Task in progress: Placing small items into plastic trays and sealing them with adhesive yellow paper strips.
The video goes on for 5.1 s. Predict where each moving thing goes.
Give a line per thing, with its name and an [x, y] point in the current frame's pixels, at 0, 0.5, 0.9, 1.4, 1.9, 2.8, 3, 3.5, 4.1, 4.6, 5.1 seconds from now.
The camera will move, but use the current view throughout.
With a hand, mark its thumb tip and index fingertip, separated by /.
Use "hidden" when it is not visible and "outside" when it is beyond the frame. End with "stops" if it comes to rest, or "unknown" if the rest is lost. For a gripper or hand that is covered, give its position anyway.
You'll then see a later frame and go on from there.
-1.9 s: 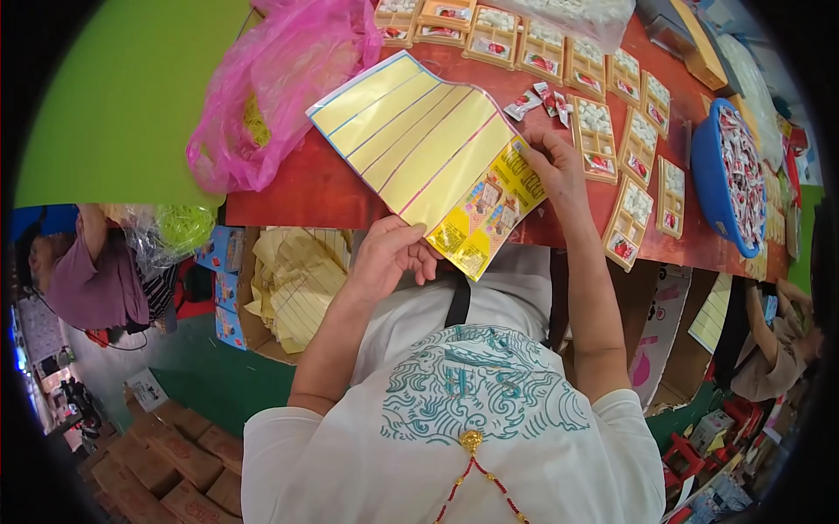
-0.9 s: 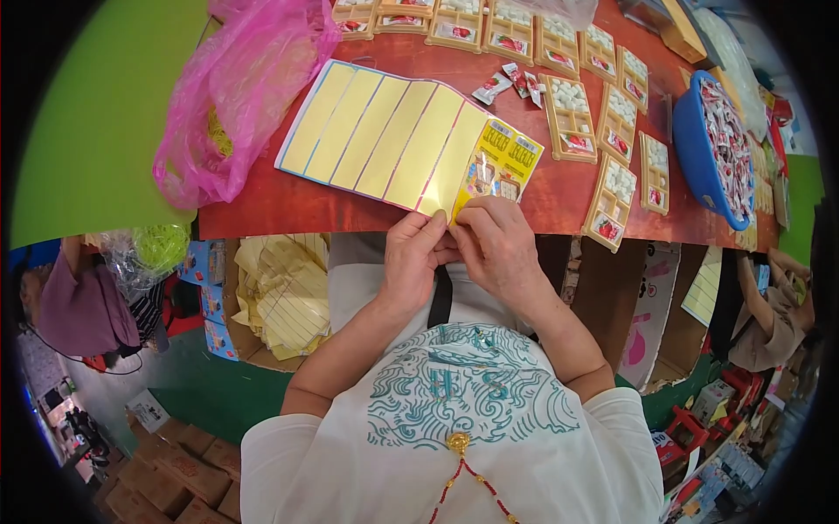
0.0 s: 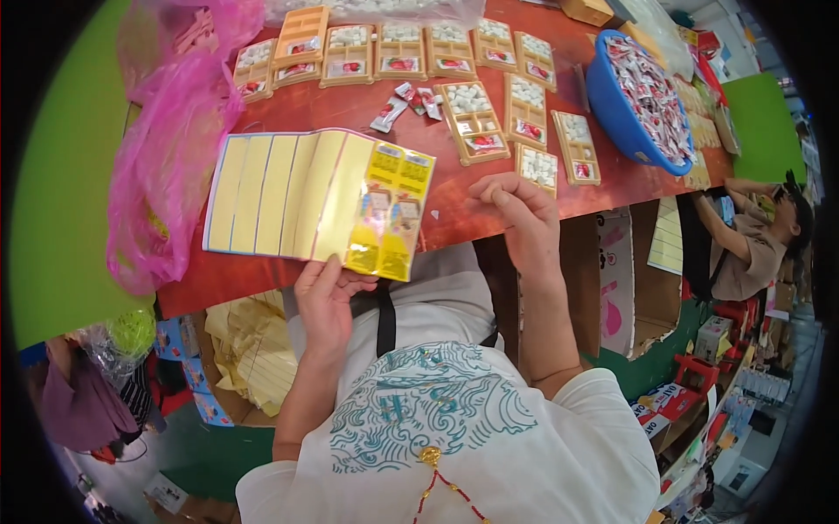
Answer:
yellow sticker backing sheet: [319, 199] [335, 203] [338, 189] stops
yellow adhesive label strip: [375, 207] [394, 203] [438, 196] [558, 197] [467, 254] [386, 232] [383, 231] [382, 228] [383, 227] stops
clear plastic lid: hidden hidden hidden [613, 78] [613, 78] [613, 78] [613, 78] [592, 65] [596, 58] [590, 57] [597, 37]
left hand: [334, 254]/[348, 247] [356, 259]/[371, 250] [332, 257]/[341, 243] [287, 263]/[285, 250] [436, 256]/[451, 218] [386, 230]/[394, 213] stops
right hand: [492, 197]/[480, 198] [396, 266]/[398, 251] [478, 204]/[468, 195] [601, 222]/[590, 199] [498, 259]/[481, 248] [558, 91]/[562, 92] [561, 89]/[564, 92] [575, 93]/[572, 95] [563, 84]/[565, 89] [565, 85]/[564, 88] [577, 77]/[576, 78]

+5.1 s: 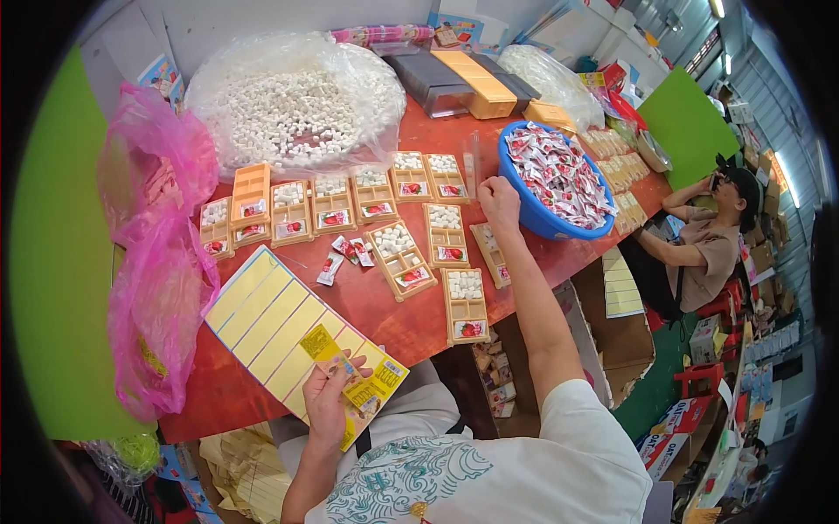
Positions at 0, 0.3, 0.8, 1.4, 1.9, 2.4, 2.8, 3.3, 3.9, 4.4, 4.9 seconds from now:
yellow adhesive label strip: [338, 362] [345, 357] [346, 341] [351, 382] [351, 385] [345, 388] [340, 381] [331, 374] [324, 396] [386, 395] [427, 399]
clear plastic lid: [477, 164] [431, 176] [324, 282] [263, 355] [258, 360] [264, 360] [267, 359] [279, 355] [311, 297] [482, 323] [479, 312]
clear plastic lid: hidden hidden [347, 260] [295, 328] [290, 337] [289, 335] [285, 339] [286, 341] [302, 342] stops
left hand: [340, 366]/[347, 352] [348, 362]/[356, 349] [349, 352]/[364, 339] [332, 397]/[340, 376] [332, 398]/[337, 383] [321, 401]/[326, 384] [312, 395]/[320, 380] [302, 387]/[311, 375] [320, 405]/[330, 393] [380, 409]/[393, 402] [417, 409]/[428, 402]
right hand: [485, 186]/[485, 186] [452, 205]/[452, 210] [374, 267]/[375, 271] [329, 339]/[329, 339] [330, 342]/[327, 342] [334, 338]/[332, 338] [336, 338]/[335, 336] [337, 338]/[336, 336] [352, 297]/[352, 303] [514, 310]/[508, 318] [497, 319]/[493, 326]

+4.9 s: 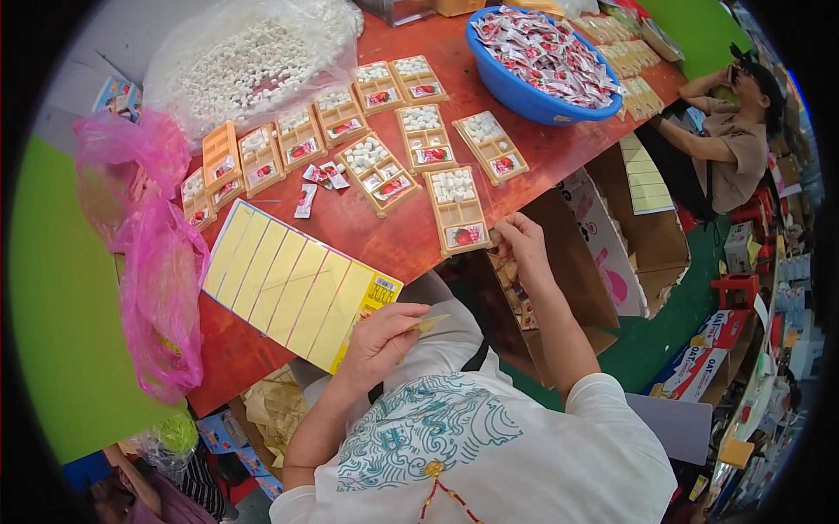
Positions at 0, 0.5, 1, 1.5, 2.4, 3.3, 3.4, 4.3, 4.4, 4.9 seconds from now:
yellow adhesive label strip: [422, 324] [421, 323] [415, 324] [399, 300] [408, 276] [425, 262] [433, 272] [473, 212] [473, 215] [479, 221]
clear plastic lid: [472, 216] [465, 206] [445, 206] [440, 207] [448, 206] stops
left hand: [412, 337]/[424, 326] [410, 336]/[424, 314] [408, 336]/[421, 314] [405, 302]/[418, 288] [410, 270]/[426, 268] [420, 257]/[437, 242] [422, 259]/[436, 240] [427, 222]/[425, 209] [427, 228]/[423, 216] [439, 281]/[439, 275]
right hand: [501, 222]/[498, 230] [496, 210]/[504, 201] [445, 215]/[453, 177] [442, 217]/[450, 180] [441, 235]/[436, 213] [447, 265]/[447, 258] [452, 272]/[452, 266] [485, 198]/[476, 197] [486, 203]/[476, 201] [493, 210]/[485, 211]

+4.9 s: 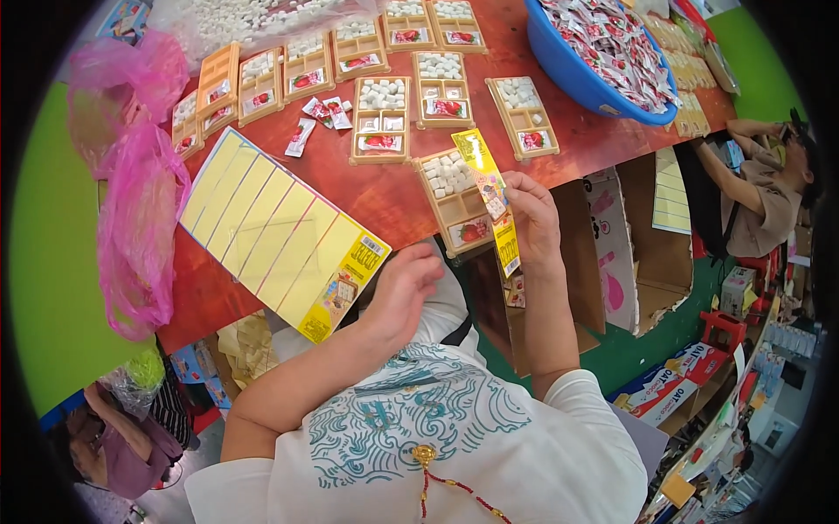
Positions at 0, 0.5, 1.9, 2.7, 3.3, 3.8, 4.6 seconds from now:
yellow adhesive label strip: [492, 198] [481, 217] [446, 187] [438, 188] [438, 172] [450, 157] [454, 177]
orange plastic tray of candies: [456, 200] [433, 221] [405, 216] [387, 225] [386, 218] stops
clear plastic lid: [456, 199] [433, 220] [407, 215] [388, 223] [387, 216] stops
left hand: [432, 254]/[433, 244] [433, 245]/[450, 242] [421, 246]/[444, 245] [444, 255]/[448, 247] [420, 272]/[429, 256] [429, 258]/[427, 222] [442, 259]/[432, 226]
right hand: [510, 189]/[501, 188] [504, 205]/[498, 208] [466, 175]/[462, 179] [457, 180]/[443, 179] [458, 171]/[444, 165] [464, 156]/[450, 152] [468, 162]/[466, 165]

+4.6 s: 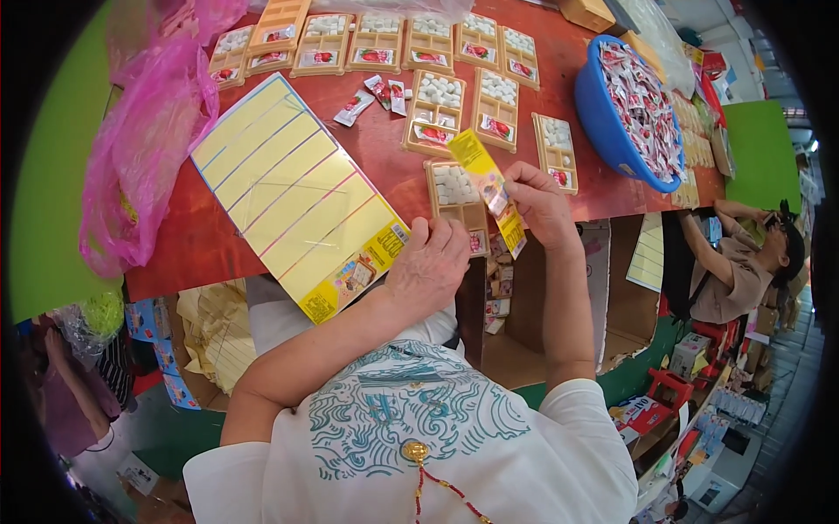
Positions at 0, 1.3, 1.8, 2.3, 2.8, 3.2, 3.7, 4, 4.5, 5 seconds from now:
yellow adhesive label strip: [493, 191] [463, 205] [461, 207] [464, 205] [467, 221] [470, 222] [475, 232] [465, 244] [452, 237] [441, 267]
orange plastic tray of candies: [458, 207] [468, 203] [469, 202] [469, 201] [472, 211] [476, 211] [484, 211] [470, 223] [432, 212] [422, 236]
clear plastic lid: [458, 206] [468, 201] [470, 199] [470, 199] [472, 209] [476, 208] [484, 210] [470, 221] [432, 211] [415, 233]
left hand: [458, 264]/[458, 231] [442, 250]/[445, 234] [449, 249]/[450, 236] [447, 250]/[452, 235] [446, 260]/[446, 249] [446, 259]/[448, 248] [449, 227]/[462, 195] [453, 230]/[457, 194] [426, 221]/[427, 177] [403, 227]/[418, 193]
right hand: [510, 182]/[507, 184] [480, 197]/[483, 191] [478, 200]/[483, 195] [494, 223]/[487, 205] [498, 183]/[508, 180] [500, 186]/[499, 176] [512, 195]/[514, 175] [497, 198]/[498, 175] [525, 207]/[508, 181] [459, 244]/[461, 243]

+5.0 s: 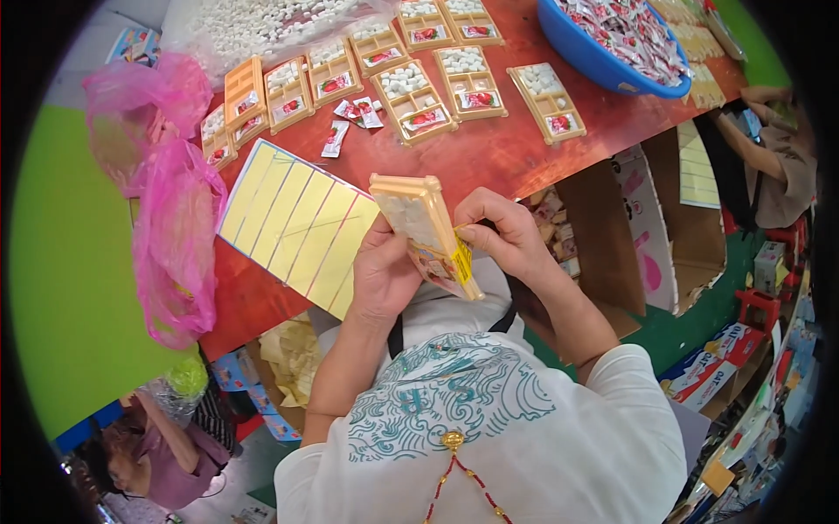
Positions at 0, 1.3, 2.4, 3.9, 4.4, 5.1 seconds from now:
yellow adhesive label strip: [452, 259] [416, 290] [458, 240] hidden hidden hidden
orange plastic tray of candies: [425, 236] [387, 280] [450, 220] hidden hidden hidden
clear plastic lid: [417, 236] hidden [450, 219] hidden hidden hidden
left hand: [402, 235]/[409, 197] [413, 261]/[405, 265] [435, 223]/[445, 205] [355, 319]/[367, 310] [311, 318]/[316, 303] [522, 129]/[529, 125]
right hand: [463, 231]/[466, 229] [423, 285]/[424, 273] [460, 248]/[454, 213] [409, 255]/[387, 234] [422, 222]/[417, 223] [572, 128]/[567, 114]

